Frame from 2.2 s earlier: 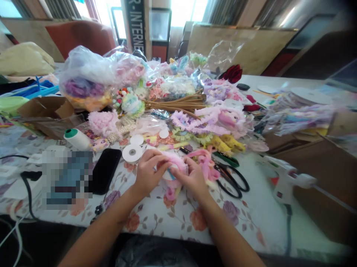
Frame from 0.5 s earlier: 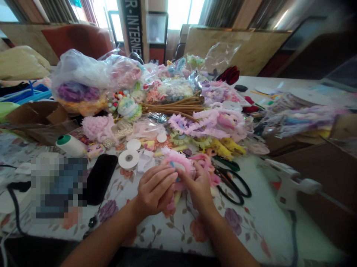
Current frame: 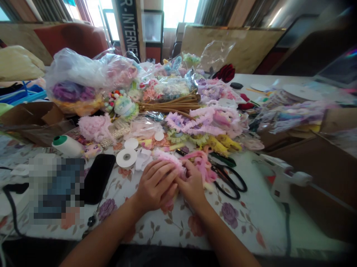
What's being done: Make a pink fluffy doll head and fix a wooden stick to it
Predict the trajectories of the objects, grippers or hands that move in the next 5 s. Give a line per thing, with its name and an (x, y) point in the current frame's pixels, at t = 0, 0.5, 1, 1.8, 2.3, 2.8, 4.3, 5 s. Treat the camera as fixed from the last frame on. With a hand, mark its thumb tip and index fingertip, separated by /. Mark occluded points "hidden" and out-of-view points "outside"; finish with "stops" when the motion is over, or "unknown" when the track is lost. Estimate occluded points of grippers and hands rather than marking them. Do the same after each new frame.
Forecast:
left hand: (174, 185)/(181, 172) (171, 182)/(175, 176) (160, 167)/(164, 161) (172, 175)/(169, 151) (170, 173)/(171, 155) (172, 177)/(169, 160) (176, 180)/(170, 159) (165, 167)/(166, 157)
right hand: (172, 170)/(175, 168) (172, 175)/(171, 170) (171, 169)/(177, 167) (179, 160)/(176, 158) (177, 162)/(176, 158) (178, 163)/(174, 163) (177, 165)/(176, 164) (175, 165)/(178, 158)

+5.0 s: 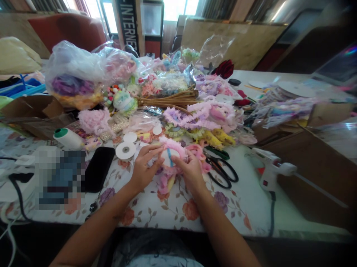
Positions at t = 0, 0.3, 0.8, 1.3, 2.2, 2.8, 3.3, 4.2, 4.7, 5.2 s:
left hand: (162, 158)/(164, 149) (169, 168)/(167, 147) (169, 166)/(166, 148) (169, 165)/(166, 150) (169, 166)/(168, 148) (165, 167)/(165, 148) (166, 164)/(166, 147) (163, 160)/(165, 155) (167, 167)/(167, 148) (167, 164)/(166, 148)

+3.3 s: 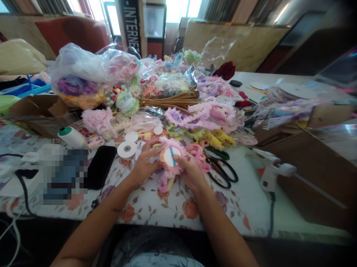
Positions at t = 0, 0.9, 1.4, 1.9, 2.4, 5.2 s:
left hand: (166, 163)/(166, 146) (164, 158)/(166, 154) (168, 166)/(167, 147) (168, 163)/(166, 147) (166, 161)/(166, 152) unknown
right hand: (173, 154)/(172, 150) (173, 152)/(173, 148) (171, 156)/(171, 152) (172, 153)/(172, 148) (172, 153)/(171, 146) (179, 149)/(178, 150)

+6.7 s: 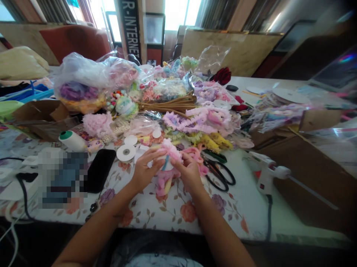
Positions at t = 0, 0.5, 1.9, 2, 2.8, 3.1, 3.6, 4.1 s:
left hand: (163, 161)/(165, 151) (162, 157)/(162, 147) (161, 155)/(157, 145) (162, 156)/(158, 146) (159, 170)/(160, 147) (160, 171)/(161, 150) (160, 171)/(161, 151) (160, 167)/(161, 145)
right hand: (171, 159)/(172, 155) (171, 158)/(178, 146) (165, 162)/(170, 147) (165, 162)/(170, 149) (165, 169)/(169, 152) (165, 169)/(169, 153) (165, 170)/(168, 154) (165, 165)/(171, 148)

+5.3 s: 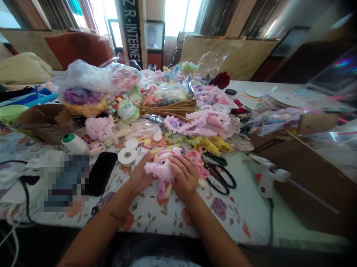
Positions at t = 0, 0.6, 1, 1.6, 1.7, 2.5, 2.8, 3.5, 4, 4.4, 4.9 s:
pink fluffy doll head: (163, 166) (164, 154) (177, 152) (164, 163) (165, 164) (161, 155) (159, 154) (158, 153) (159, 154) (158, 153) (155, 149)
left hand: (154, 151)/(166, 153) (163, 161)/(155, 145) (163, 162)/(164, 160) (162, 162)/(157, 149) (163, 163)/(158, 150) (153, 154)/(156, 150) (153, 154)/(157, 149) (151, 155)/(155, 151) (152, 156)/(157, 151) (151, 153)/(154, 147) (152, 153)/(149, 150)
right hand: (174, 169)/(163, 163) (167, 161)/(166, 154) (180, 154)/(181, 152) (167, 164)/(168, 158) (170, 162)/(170, 156) (163, 174)/(161, 158) (157, 178)/(158, 158) (156, 173)/(157, 158) (158, 171)/(158, 155) (162, 169)/(164, 151) (153, 178)/(163, 152)

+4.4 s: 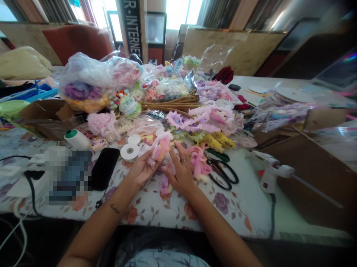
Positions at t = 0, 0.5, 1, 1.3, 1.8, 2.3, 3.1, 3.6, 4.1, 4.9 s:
pink fluffy doll head: (161, 148) (158, 145) (161, 147) (162, 149) (166, 152) (163, 149) (169, 152) (163, 154) (141, 141) (146, 144)
bunch of pink and yellow pipe cleaners: (199, 159) (199, 159) (199, 159) (199, 159) (199, 159) (199, 159) (199, 159) (199, 159) (191, 162) (189, 135)
left hand: (153, 149)/(157, 143) (155, 148)/(152, 145) (159, 151)/(151, 143) (161, 154)/(152, 143) (165, 157)/(155, 142) (159, 151)/(149, 140) (157, 151)/(157, 149) (162, 154)/(153, 140) (140, 141)/(133, 139) (143, 143)/(139, 141)
right hand: (165, 164)/(167, 146) (156, 173)/(167, 147) (161, 167)/(155, 163) (178, 154)/(179, 144) (176, 155)/(180, 140) (179, 157)/(177, 157) (173, 155)/(176, 151) (170, 157)/(174, 150) (182, 175)/(190, 151) (191, 143)/(189, 143)

